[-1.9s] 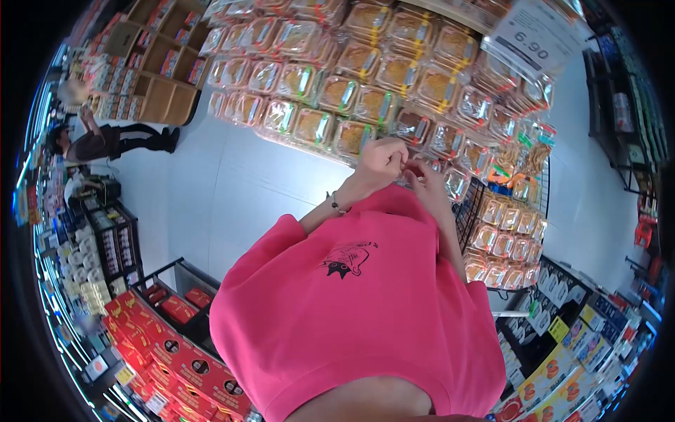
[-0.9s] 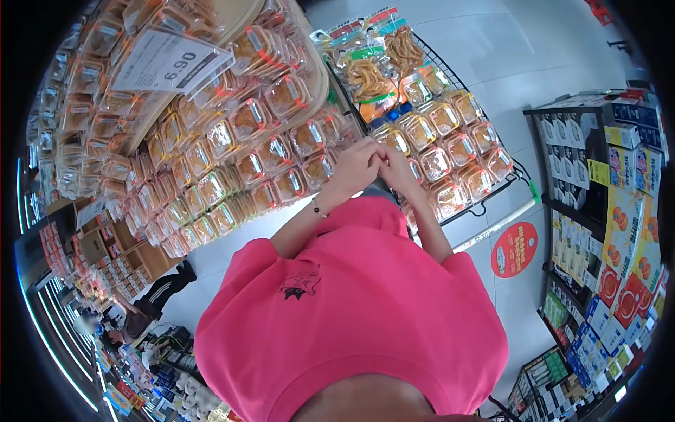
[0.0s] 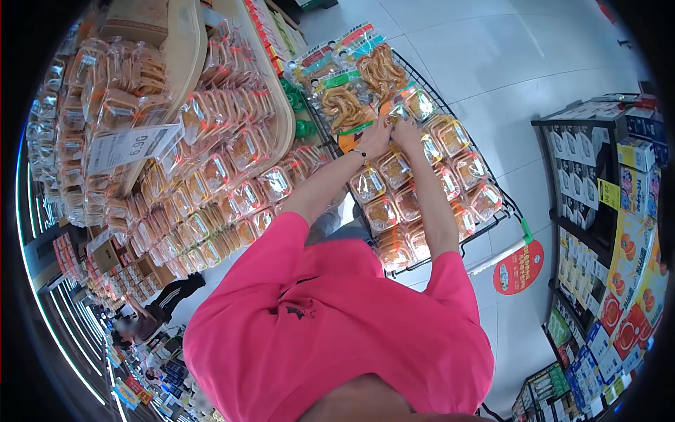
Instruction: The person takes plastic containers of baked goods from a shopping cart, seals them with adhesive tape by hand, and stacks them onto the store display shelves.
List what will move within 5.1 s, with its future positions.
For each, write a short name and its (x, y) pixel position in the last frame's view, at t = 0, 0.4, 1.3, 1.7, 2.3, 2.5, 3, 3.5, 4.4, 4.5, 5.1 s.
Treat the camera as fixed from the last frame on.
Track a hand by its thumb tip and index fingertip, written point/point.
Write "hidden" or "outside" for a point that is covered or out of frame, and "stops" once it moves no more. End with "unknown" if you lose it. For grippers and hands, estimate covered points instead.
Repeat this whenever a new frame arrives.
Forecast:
clear pastry container with green tape: (398, 112) (396, 113) (391, 118) (389, 119) (380, 133) (374, 150) (344, 195) (276, 235) (189, 230) (188, 227) (195, 220)
left hand: (386, 140)/(390, 127) (391, 138)/(394, 122) (389, 135)/(388, 120) (383, 127)/(382, 117) (375, 144)/(367, 124) (363, 165)/(355, 145) (324, 221)/(322, 203) (252, 268)/(250, 251) (185, 259)/(172, 253) (184, 255)/(171, 250) (191, 249)/(178, 241)
right hand: (392, 129)/(400, 123) (394, 123)/(402, 121) (387, 122)/(401, 117) (392, 125)/(395, 122) (386, 145)/(382, 131) (384, 163)/(382, 146) (347, 217)/(349, 198) (274, 252)/(273, 236) (191, 252)/(181, 244) (190, 249)/(180, 241) (196, 245)/(188, 237)

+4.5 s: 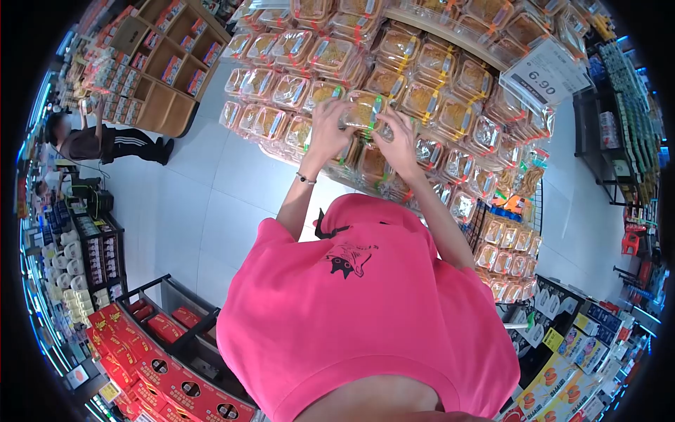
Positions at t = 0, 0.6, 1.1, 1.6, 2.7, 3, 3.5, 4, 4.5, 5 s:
clear pastry container with green tape: (528, 213) (528, 213) (528, 213) (528, 213) (528, 213) (529, 212) (522, 210) (518, 206) (506, 202) (521, 202)
left hand: (350, 127)/(354, 107) (349, 130)/(352, 108) (360, 136)/(357, 102) (430, 156)/(432, 160) (528, 220)/(523, 217) (520, 215)/(517, 213) (514, 215)/(519, 211) (518, 209)/(518, 207) (509, 199)/(505, 190) (520, 200)/(515, 188)
right hand: (373, 134)/(378, 116) (371, 136)/(373, 120) (372, 133)/(377, 113) (439, 177)/(436, 174) (529, 218)/(523, 220) (529, 212)/(528, 213) (522, 213)/(526, 214) (517, 209)/(518, 209) (513, 208)/(511, 206) (527, 214)/(530, 212)

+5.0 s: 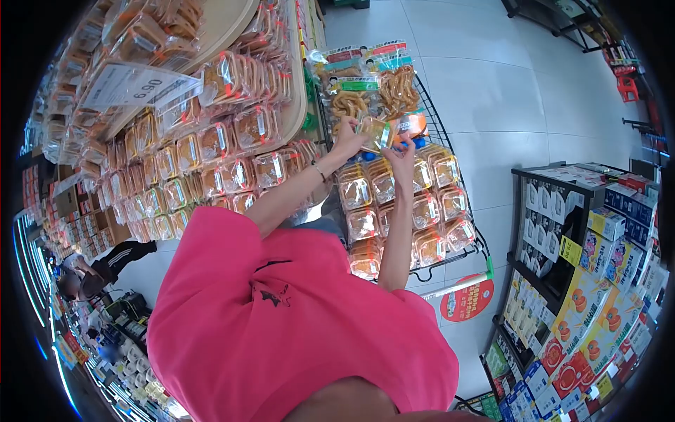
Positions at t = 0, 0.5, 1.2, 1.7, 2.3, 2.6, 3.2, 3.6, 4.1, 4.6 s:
clear pastry container with green tape: (377, 135) (316, 184) (218, 213) (176, 207) (168, 200) stops
left hand: (370, 135)/(355, 125) (306, 187)/(286, 172) (219, 231)/(212, 204) (184, 223)/(166, 209) (178, 212)/(161, 200) (178, 207)/(163, 196) (168, 225)/(168, 217) (227, 241)/(230, 233) (319, 228)/(323, 220) (347, 204)/(356, 194)
right hand: (386, 149)/(399, 139) (329, 217)/(343, 185) (230, 236)/(230, 210) (193, 222)/(189, 196) (185, 211)/(176, 189) (180, 208)/(178, 189) (215, 238)/(217, 224) (267, 229)/(271, 218) (339, 216)/(346, 209) (369, 202)/(372, 194)

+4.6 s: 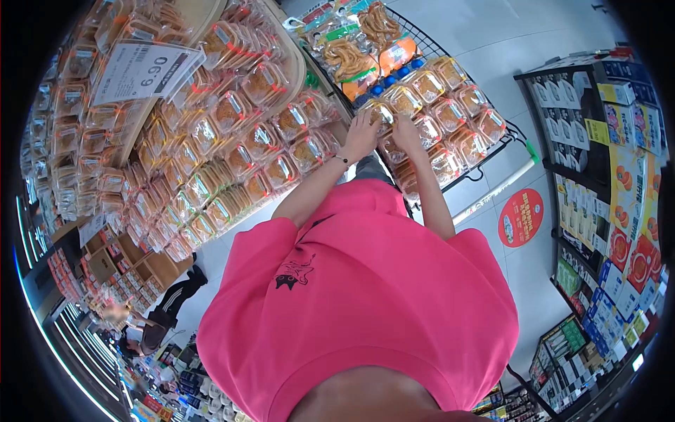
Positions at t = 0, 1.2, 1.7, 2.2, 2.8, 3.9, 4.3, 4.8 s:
clear pastry container with yellow tape: (379, 115) (376, 114) (361, 119) (333, 126) (270, 162) (182, 150) (186, 146) (180, 156)
left hand: (374, 132)/(379, 120) (384, 126)/(370, 105) (371, 143)/(355, 119) (328, 162)/(296, 137) (256, 208)/(227, 192) (170, 197)/(156, 194) (172, 192)/(164, 189) (168, 204)/(159, 196)
right hand: (395, 123)/(394, 117) (391, 126)/(387, 111) (379, 139)/(375, 117) (347, 151)/(342, 128) (272, 194)/(260, 174) (176, 193)/(171, 178) (178, 183)/(170, 174) (174, 191)/(158, 179)

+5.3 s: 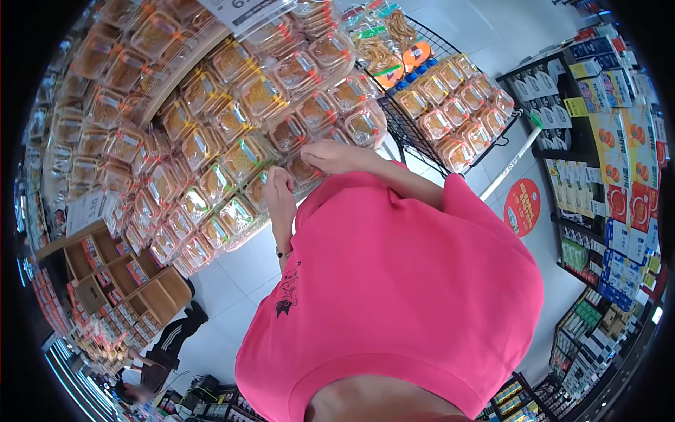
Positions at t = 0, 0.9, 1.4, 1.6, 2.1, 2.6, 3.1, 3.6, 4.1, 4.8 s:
clear pastry container with yellow tape: (433, 89) (433, 89) (433, 86) (428, 88) (427, 90) (425, 92) (419, 94) (412, 108) (391, 118) (311, 149)
left hand: (277, 167)/(287, 180) (434, 95)/(423, 104) (440, 92)/(436, 91) (437, 95)/(436, 88) (439, 101)/(431, 84) (433, 104)/(423, 83) (433, 103)/(425, 85) (421, 121)/(418, 97) (397, 125)/(352, 112) (302, 164)/(275, 160)
right hand: (303, 158)/(310, 164) (425, 107)/(422, 113) (439, 95)/(437, 96) (442, 91)/(441, 88) (442, 94)/(438, 89) (441, 94)/(438, 87) (433, 92)/(433, 91) (427, 108)/(423, 102) (410, 115)/(407, 109) (331, 158)/(318, 136)

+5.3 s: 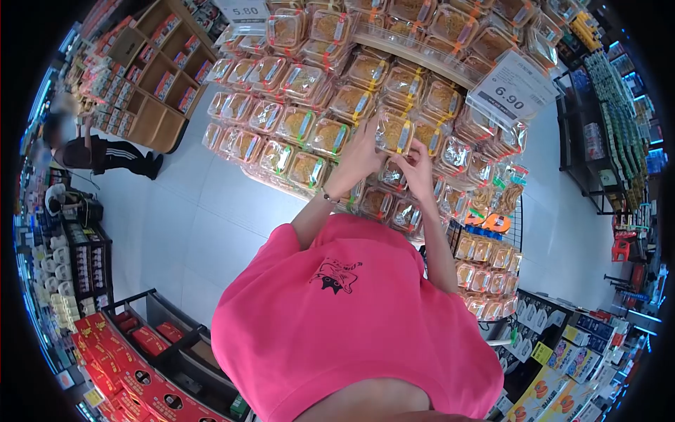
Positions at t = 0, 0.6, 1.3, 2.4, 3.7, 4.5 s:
clear pastry container with yellow tape: (393, 133) (392, 118) (382, 119) stops
left hand: (385, 155)/(379, 117) (380, 133)/(377, 103) (407, 372)/(385, 349) (461, 221)/(462, 225) (503, 263)/(506, 258) (492, 263)/(501, 252)
right hand: (395, 156)/(408, 140) (394, 136)/(407, 124) (399, 168)/(408, 154) (435, 234)/(442, 224) (502, 266)/(510, 262) (498, 264)/(504, 257)

